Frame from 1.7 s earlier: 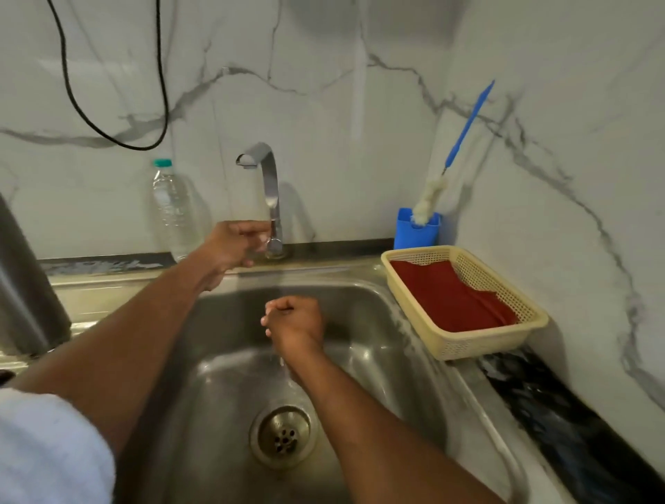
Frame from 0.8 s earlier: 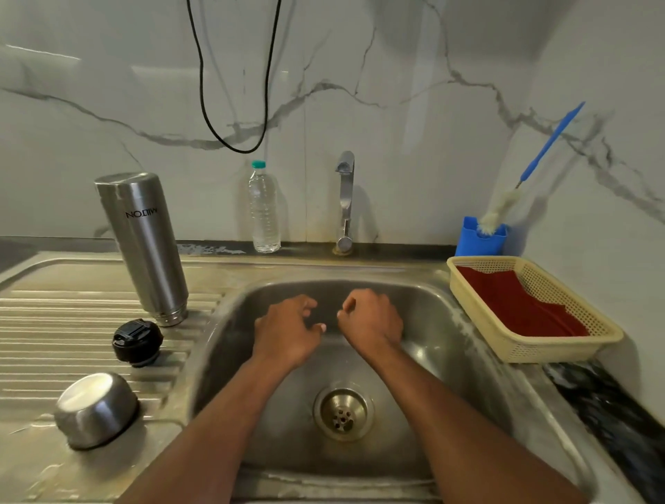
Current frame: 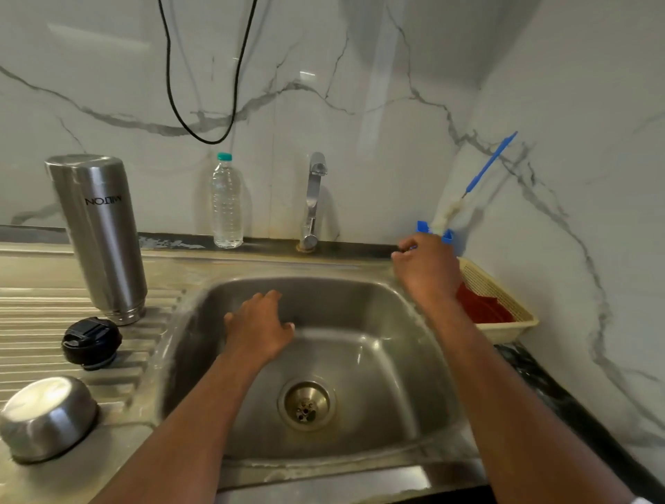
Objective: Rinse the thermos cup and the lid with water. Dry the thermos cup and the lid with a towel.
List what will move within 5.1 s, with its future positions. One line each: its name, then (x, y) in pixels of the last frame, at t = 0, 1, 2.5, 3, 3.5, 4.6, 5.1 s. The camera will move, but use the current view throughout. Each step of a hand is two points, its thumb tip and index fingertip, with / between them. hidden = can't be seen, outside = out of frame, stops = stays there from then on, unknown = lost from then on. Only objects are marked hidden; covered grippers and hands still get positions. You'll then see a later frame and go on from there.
stainless steel thermos flask: (101, 237) (101, 237) (101, 237) (127, 222) (309, 306) (270, 285) (299, 307)
red towel: (481, 307) (474, 271) (322, 294) (329, 283) (358, 242) (302, 255) (336, 240)
left hand: (292, 321)/(278, 292) (302, 322)/(284, 288) (151, 218)/(50, 197) (164, 219)/(93, 198) (331, 292)/(315, 257) (252, 247)/(264, 252) (295, 257)/(305, 260)
right hand: (402, 251)/(401, 249) (476, 248)/(479, 257) (316, 285)/(323, 270) (320, 279)/(328, 263) (360, 227)/(327, 230) (291, 255)/(274, 245) (313, 245)/(327, 222)

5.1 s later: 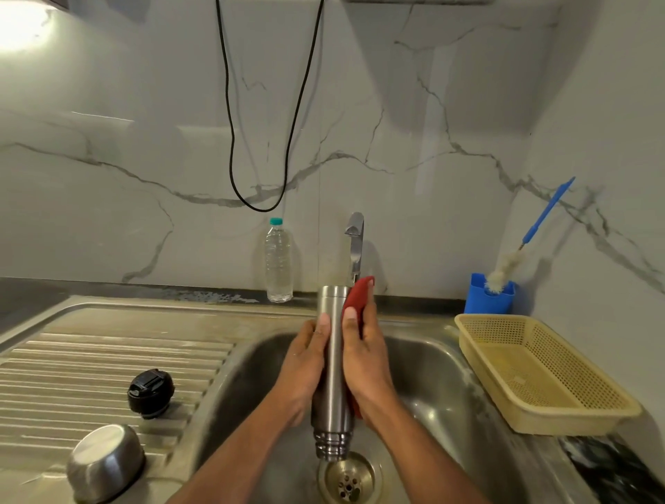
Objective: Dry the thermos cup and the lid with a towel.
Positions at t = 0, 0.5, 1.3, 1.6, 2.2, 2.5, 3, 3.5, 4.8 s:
stainless steel thermos flask: (332, 369) (292, 335) (297, 344) (321, 366) (294, 344) (333, 384) (293, 347) (330, 395) (288, 346)
red towel: (356, 307) (320, 354) (323, 379) (339, 371) (320, 395) (368, 350) (312, 397) (372, 302) (313, 410)
left hand: (328, 318)/(341, 319) (265, 295)/(287, 294) (277, 298)/(292, 305) (320, 312)/(328, 322) (269, 297)/(273, 302) (353, 333)/(350, 340) (292, 297)/(275, 304) (333, 325)/(351, 343) (275, 295)/(262, 303)
right hand: (345, 306)/(360, 282) (309, 323)/(314, 302) (324, 329)/(305, 331) (354, 325)/(331, 327) (324, 337)/(304, 340) (387, 313)/(368, 309) (318, 335)/(303, 331) (374, 310)/(366, 299) (317, 341)/(302, 344)

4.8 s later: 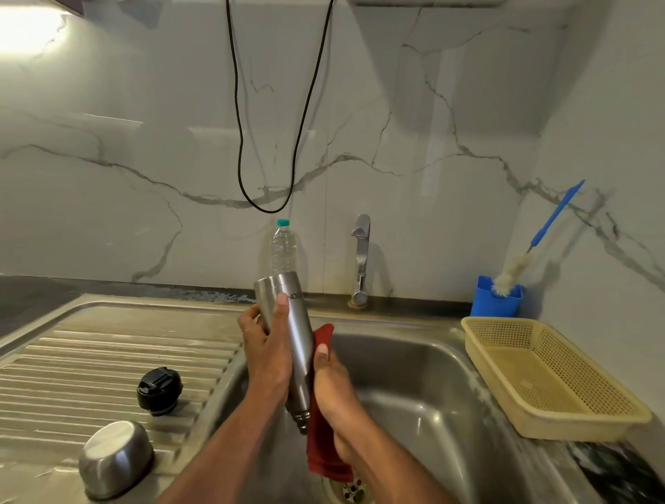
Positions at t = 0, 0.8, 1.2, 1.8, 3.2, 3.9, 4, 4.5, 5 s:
stainless steel thermos flask: (294, 346) (312, 346) (328, 368) (302, 339) (313, 349) (311, 351) (301, 348) (324, 394) (309, 358)
red towel: (319, 410) (334, 355) (341, 401) (316, 367) (321, 408) (323, 405) (319, 418) (345, 368) (319, 415)
left hand: (282, 295)/(269, 303) (315, 297)/(306, 299) (322, 306)/(333, 316) (278, 295)/(303, 307) (294, 302)/(294, 305) (292, 294)/(309, 303) (269, 291)/(290, 300) (342, 319)/(343, 325) (322, 308)/(288, 314)
right hand: (323, 342)/(308, 344) (334, 321)/(330, 310) (360, 332)/(324, 348) (311, 332)/(325, 303) (346, 333)/(319, 350) (341, 326)/(314, 346) (335, 341)/(310, 362) (374, 320)/(352, 320) (333, 333)/(310, 349)

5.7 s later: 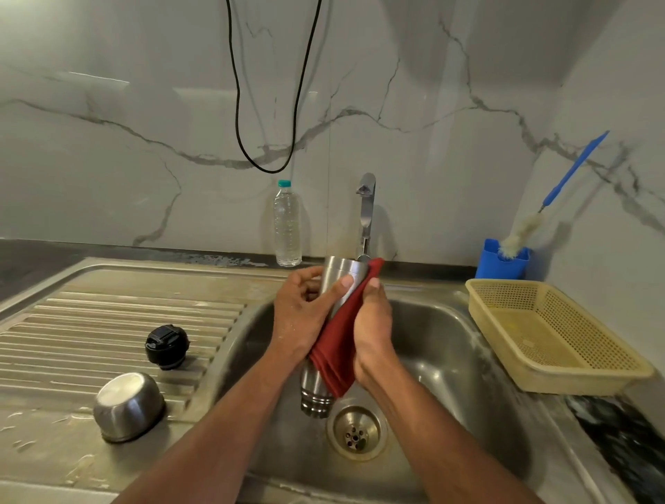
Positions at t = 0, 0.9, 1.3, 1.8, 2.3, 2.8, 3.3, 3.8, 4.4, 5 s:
stainless steel thermos flask: (328, 333) (317, 323) (319, 352) (330, 353) (314, 310) (265, 280) (270, 287) (280, 285) (312, 294) (303, 306)
red towel: (343, 335) (337, 327) (357, 331) (374, 332) (335, 327) (306, 341) (308, 330) (319, 330) (330, 362) (321, 329)
left hand: (348, 278)/(327, 270) (324, 266)/(335, 275) (349, 290)/(354, 295) (362, 300)/(363, 309) (298, 253)/(313, 260) (234, 231)/(251, 250) (213, 242)/(255, 254) (242, 233)/(256, 254) (306, 247)/(317, 258) (299, 247)/(270, 262)
right hand: (371, 283)/(348, 280) (373, 285)/(349, 281) (372, 271)/(352, 281) (381, 275)/(361, 289) (335, 280)/(332, 258) (292, 341)/(303, 270) (291, 365)/(308, 286) (302, 361)/(322, 295) (297, 356)/(306, 315) (294, 363)/(326, 300)

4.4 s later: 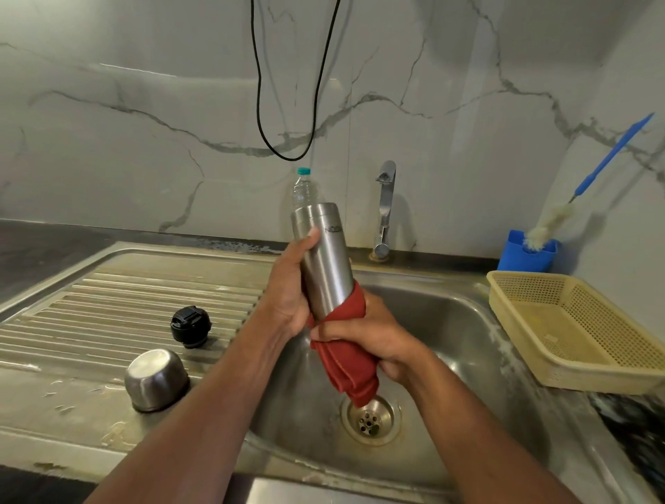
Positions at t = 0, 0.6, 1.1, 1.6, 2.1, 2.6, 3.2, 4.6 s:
stainless steel thermos flask: (329, 281) (321, 293) (319, 308) (323, 320) (332, 332) (349, 307) (336, 280) (380, 253)
red towel: (346, 348) (338, 316) (346, 361) (345, 363) (347, 356) (351, 322) (360, 296) (384, 285)
left hand: (324, 234)/(335, 245) (317, 234)/(289, 248) (316, 240)/(312, 244) (321, 252)/(326, 243) (335, 252)/(335, 241) (359, 266)/(346, 255) (319, 239)/(299, 245) (359, 322)/(352, 289)
right hand: (314, 340)/(323, 301) (311, 347)/(343, 287) (311, 358)/(316, 311) (314, 362)/(310, 318) (315, 355)/(310, 317) (316, 327)/(358, 265) (331, 324)/(357, 264) (405, 243)/(381, 258)

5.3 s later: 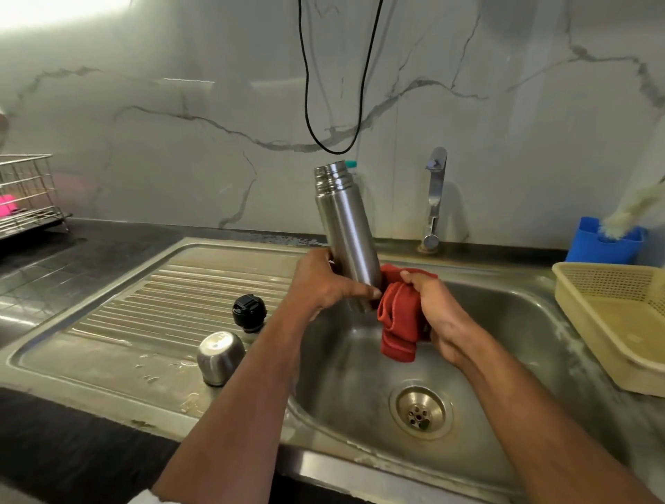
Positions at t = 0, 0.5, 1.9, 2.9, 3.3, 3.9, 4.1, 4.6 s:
stainless steel thermos flask: (349, 237) (283, 220) (273, 237) stops
red towel: (401, 312) (408, 321) (398, 324) (402, 305) (409, 308) (395, 299) (399, 303) (391, 307)
black thermos lid: (248, 312) (248, 312) (251, 309) (379, 282) (383, 281) (376, 278) (379, 284) (371, 286)
left hand: (376, 296)/(348, 261) (316, 269)/(279, 249) (266, 328)/(247, 303) (399, 297)/(392, 274) (406, 299)/(396, 270) (395, 290)/(397, 273) (398, 296)/(399, 286) (391, 299)/(381, 300)
right hand: (404, 275)/(392, 286) (416, 283)/(405, 298) (405, 288)/(402, 299) (409, 268)/(390, 277) (426, 267)/(399, 273) (404, 263)/(387, 273) (403, 263)/(387, 261) (391, 268)/(374, 271)

